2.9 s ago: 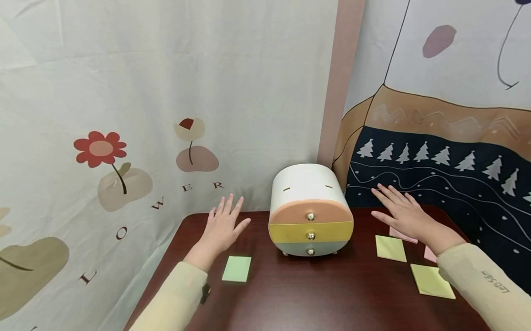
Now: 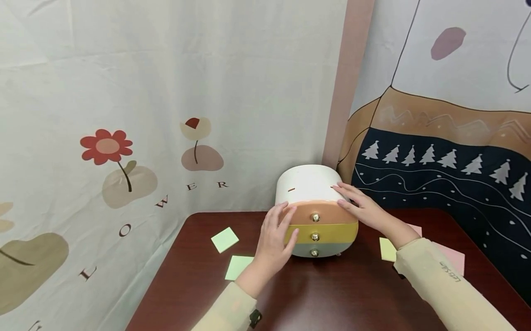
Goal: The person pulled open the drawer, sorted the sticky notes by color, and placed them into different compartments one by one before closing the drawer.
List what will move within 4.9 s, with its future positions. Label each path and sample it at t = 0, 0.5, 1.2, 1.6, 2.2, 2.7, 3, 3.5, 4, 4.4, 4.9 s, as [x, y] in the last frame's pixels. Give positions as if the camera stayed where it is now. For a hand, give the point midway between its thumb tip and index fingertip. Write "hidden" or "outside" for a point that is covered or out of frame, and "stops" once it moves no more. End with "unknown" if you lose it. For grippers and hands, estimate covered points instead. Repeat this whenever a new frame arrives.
peach-orange drawer with gold knob: [316, 213] [316, 213] [316, 213] [316, 213] [317, 213] [317, 212] [317, 215] [318, 219] [318, 219] [320, 224] [320, 230]
left hand: [290, 219] [303, 225] [313, 218] [311, 219] [312, 220] [312, 221] [313, 224] [312, 232] [316, 227] [318, 234] [318, 241]

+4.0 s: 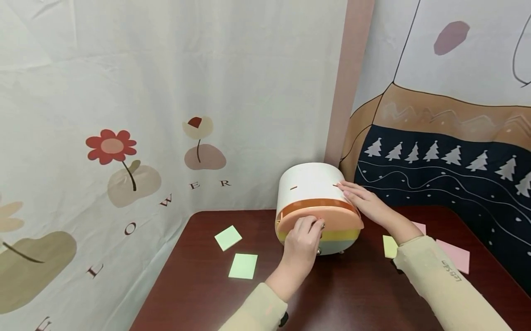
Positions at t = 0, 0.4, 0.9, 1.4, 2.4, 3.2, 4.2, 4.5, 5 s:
peach-orange drawer with gold knob: [320, 217] [322, 222] [322, 228] stops
left hand: [317, 225] [319, 232] [320, 239] [320, 241] [297, 254] [242, 247] [233, 260] [234, 266] [236, 266]

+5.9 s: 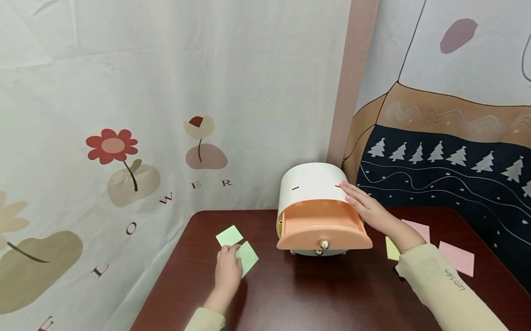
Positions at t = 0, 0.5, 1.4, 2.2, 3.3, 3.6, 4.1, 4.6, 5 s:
green sticky note pad: [246, 257] [244, 253] [248, 239] [251, 227] [272, 217] [280, 216] [291, 215] [302, 217] [306, 217]
left hand: [232, 253] [233, 256] [235, 247] [238, 237] [258, 225] [265, 224] [276, 222] [287, 223] [291, 220]

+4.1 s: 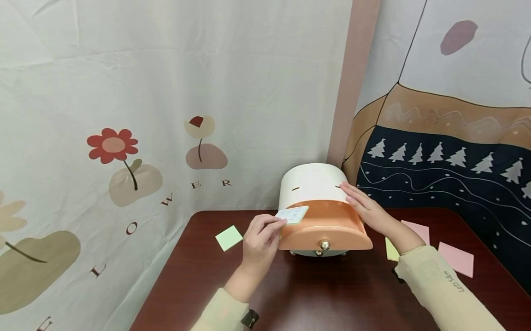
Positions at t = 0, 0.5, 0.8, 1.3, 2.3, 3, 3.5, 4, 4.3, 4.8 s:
green sticky note pad: [291, 215] [302, 217] [307, 217] [307, 219] [311, 217] [312, 218] stops
left hand: [276, 222] [287, 223] [292, 220] [294, 220] [296, 218] [298, 221] [296, 220] [286, 214] [277, 212] [260, 212]

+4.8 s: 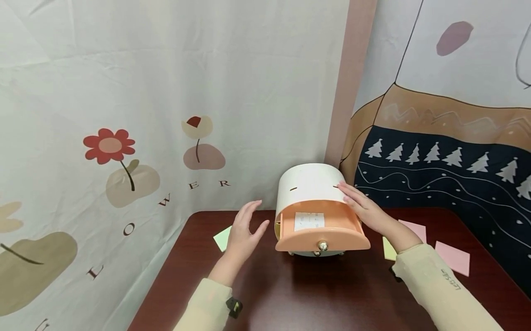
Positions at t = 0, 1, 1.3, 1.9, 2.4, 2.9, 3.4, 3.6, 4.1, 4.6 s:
green sticky note pad: [223, 239] [223, 239] [223, 239] [223, 239] [227, 237] [233, 241] stops
left hand: [258, 212] [232, 231] [225, 234] [218, 243] [222, 246] [225, 251] [219, 247] stops

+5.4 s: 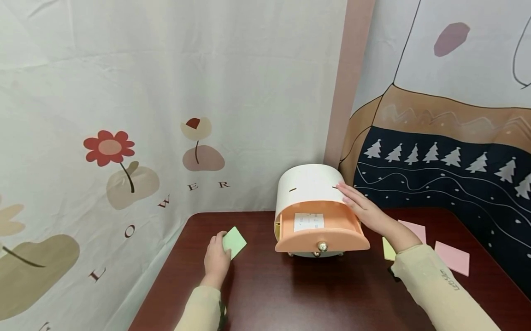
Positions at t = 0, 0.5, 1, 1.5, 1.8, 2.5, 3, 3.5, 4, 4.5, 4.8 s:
green sticky note pad: [233, 243] [236, 243] [235, 242] [237, 238] [239, 235] [242, 229] [244, 222] [248, 217] [258, 216] [270, 217] [276, 217]
left hand: [220, 242] [221, 241] [221, 243] [222, 241] [223, 240] [227, 235] [229, 230] [232, 226] [241, 224] [254, 223] [261, 223]

